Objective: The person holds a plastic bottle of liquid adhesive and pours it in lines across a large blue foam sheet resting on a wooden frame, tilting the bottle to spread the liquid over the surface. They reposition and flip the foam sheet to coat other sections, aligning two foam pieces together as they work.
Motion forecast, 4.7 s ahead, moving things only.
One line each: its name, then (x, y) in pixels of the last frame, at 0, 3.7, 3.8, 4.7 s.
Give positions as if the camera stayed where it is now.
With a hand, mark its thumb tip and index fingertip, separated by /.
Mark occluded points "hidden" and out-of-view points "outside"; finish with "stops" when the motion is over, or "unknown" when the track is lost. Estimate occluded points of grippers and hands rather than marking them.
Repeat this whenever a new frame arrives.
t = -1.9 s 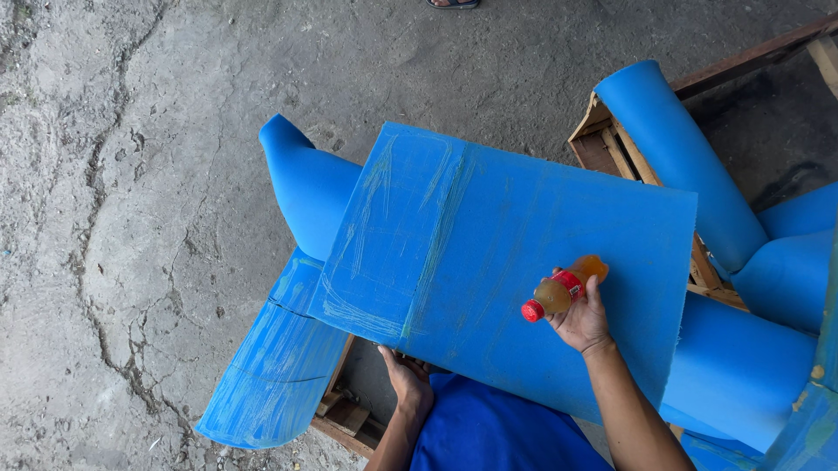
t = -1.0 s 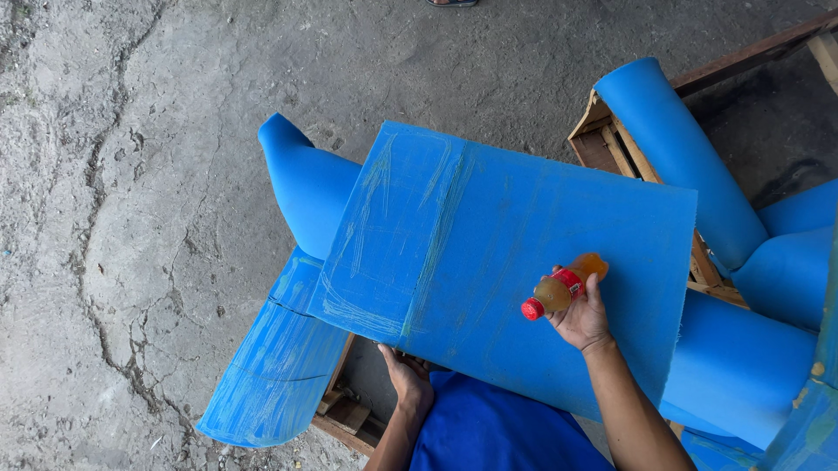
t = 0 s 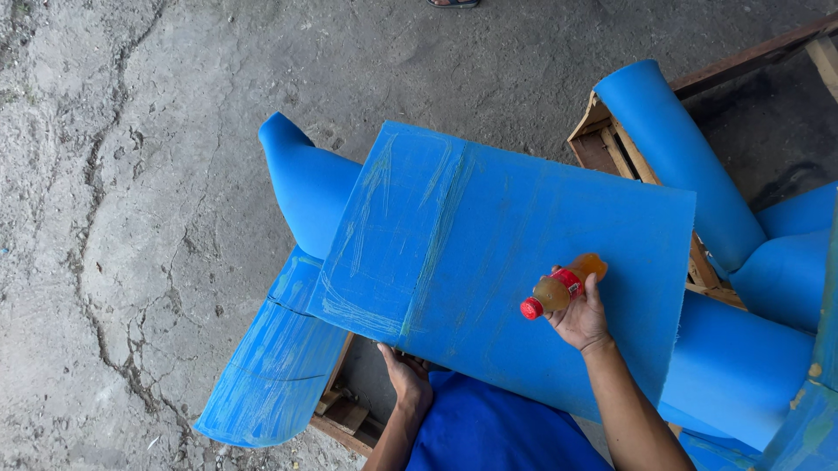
red-capped plastic glue bottle: (564, 285) hidden (541, 245) (498, 381)
large flat blue foam sheet: (505, 267) (495, 273) (492, 275) (488, 286)
left hand: (379, 344)/(404, 337) (439, 363)/(446, 359) (442, 365)/(448, 365) (436, 391)/(437, 382)

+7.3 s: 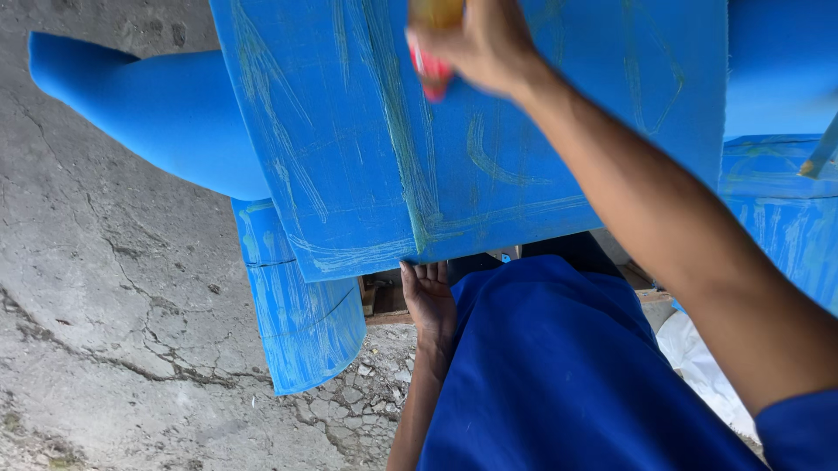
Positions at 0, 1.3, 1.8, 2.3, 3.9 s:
red-capped plastic glue bottle: (433, 42) outside outside hidden (681, 47)
large flat blue foam sheet: (471, 105) (465, 100) (452, 102) (456, 91) (450, 97)
right hand: (411, 39)/(423, 6) outside outside unknown

